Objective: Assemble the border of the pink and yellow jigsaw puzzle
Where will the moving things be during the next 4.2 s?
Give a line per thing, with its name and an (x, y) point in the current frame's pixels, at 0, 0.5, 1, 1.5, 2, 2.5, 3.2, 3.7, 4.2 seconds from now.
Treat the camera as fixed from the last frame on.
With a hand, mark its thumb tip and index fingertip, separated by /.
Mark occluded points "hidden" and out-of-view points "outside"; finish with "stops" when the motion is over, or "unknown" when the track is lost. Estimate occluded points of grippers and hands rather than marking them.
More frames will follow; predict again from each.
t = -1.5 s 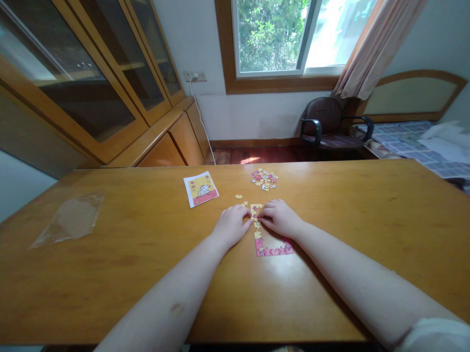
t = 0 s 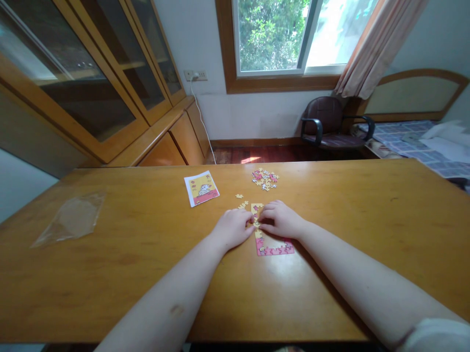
yellow jigsaw edge piece: (239, 196) (239, 196) (239, 196) (239, 196) (239, 196) (239, 196) (239, 196) (239, 196) (233, 203)
left hand: (255, 226)/(252, 225) (250, 225)/(252, 225) (249, 227)/(252, 226) (250, 226)/(251, 224) (248, 222)/(249, 219) (251, 223)/(253, 215) (245, 214)/(244, 210) (238, 207)/(238, 195) (231, 205)/(233, 202)
right hand: (260, 227)/(260, 224) (259, 227)/(261, 224) (258, 227)/(260, 225) (258, 226)/(260, 224) (258, 223)/(260, 223) (270, 205)/(267, 206) stops

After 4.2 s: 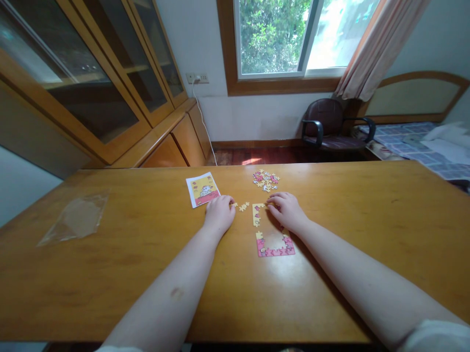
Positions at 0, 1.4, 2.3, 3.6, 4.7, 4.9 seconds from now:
yellow jigsaw edge piece: (234, 204) (238, 207) (257, 210) (282, 197) (274, 205) (273, 206)
left hand: (232, 205)/(234, 203) (243, 211)/(241, 210) (255, 218)/(254, 213) (252, 218)/(255, 213) (254, 222)/(258, 213) (255, 223)/(261, 212)
right hand: (269, 205)/(267, 205) (266, 211)/(263, 206) (264, 214)/(261, 211) (286, 197)/(282, 198) (282, 203)/(275, 208) (282, 204)/(274, 208)

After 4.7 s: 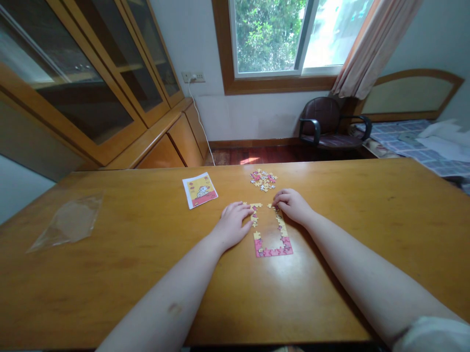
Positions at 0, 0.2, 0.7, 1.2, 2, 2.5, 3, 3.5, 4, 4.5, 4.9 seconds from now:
yellow jigsaw edge piece: (240, 208) (240, 208) (240, 208) (240, 208) (240, 208) (239, 209) (235, 217) (242, 222) (254, 215) (257, 214) (267, 203)
left hand: (252, 222)/(255, 213) (253, 223)/(258, 212) (252, 224)/(258, 215) (252, 225)/(258, 216) (237, 211)/(238, 205) (239, 212)/(239, 208) (235, 219)/(234, 220) (242, 225)/(240, 223) (253, 217)/(248, 215) (255, 219)/(250, 217) (250, 216)/(249, 211)
right hand: (280, 203)/(273, 208) (279, 204)/(272, 208) (280, 203)/(271, 207) (276, 205)/(270, 206) (273, 203)/(271, 205) (273, 203)/(272, 206) (274, 203)/(272, 206) (274, 202)/(272, 206) (261, 221)/(257, 214) (262, 223)/(256, 219) (271, 205)/(270, 203)

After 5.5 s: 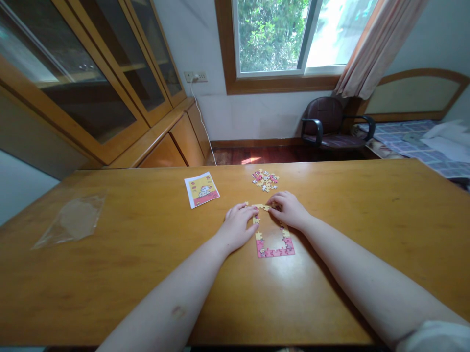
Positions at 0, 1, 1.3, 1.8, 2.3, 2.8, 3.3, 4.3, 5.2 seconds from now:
yellow jigsaw edge piece: (246, 203) (246, 203) hidden hidden hidden hidden hidden (242, 211) (251, 216)
left hand: (257, 225)/(259, 214) (258, 226)/(260, 215) (258, 225)/(259, 208) (260, 229)/(263, 209) (259, 226)/(260, 211) (259, 226)/(261, 211) (257, 223)/(259, 209) (242, 214)/(244, 216) (242, 226)/(244, 227)

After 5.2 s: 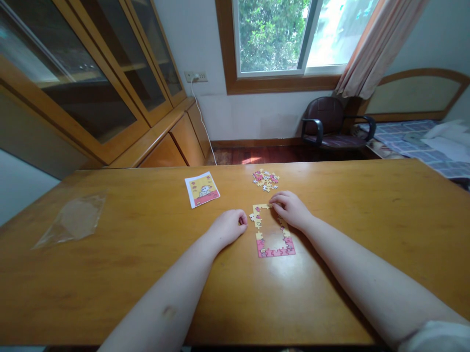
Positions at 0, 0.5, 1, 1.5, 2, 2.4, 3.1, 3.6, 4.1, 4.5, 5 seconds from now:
yellow jigsaw edge piece: (251, 216) (252, 215) (248, 214) (257, 218) (258, 218) (259, 219) (260, 226) stops
left hand: (242, 225)/(244, 227) (252, 221)/(255, 216) (250, 217)/(252, 214) (257, 223)/(256, 219) (257, 222)/(257, 217) (255, 222)/(257, 214) (258, 237)/(263, 224) (262, 240)/(262, 227) (257, 232)/(258, 233) stops
right hand: (273, 204)/(269, 206) (272, 204)/(269, 207) (271, 209)/(265, 210) (263, 224)/(256, 224) (263, 221)/(260, 221) (264, 222)/(262, 222) (266, 230)/(264, 231) stops

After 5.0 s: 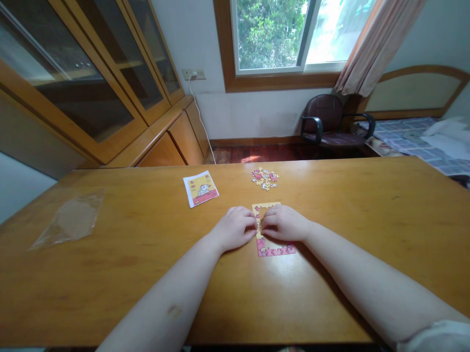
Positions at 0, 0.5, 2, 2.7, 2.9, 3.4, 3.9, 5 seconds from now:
left hand: (256, 231)/(257, 232) (255, 229)/(257, 231) (263, 248)/(264, 213) (260, 238)/(258, 208) (259, 233)/(258, 208) (246, 205)/(250, 200) (247, 184)/(250, 184) (252, 190)/(255, 192)
right hand: (263, 232)/(265, 232) (267, 231)/(266, 234) (277, 195)/(278, 206) (277, 196)/(278, 204) (278, 195)/(280, 204) (281, 187)/(280, 190) (285, 182)/(281, 180) (275, 188)/(271, 187)

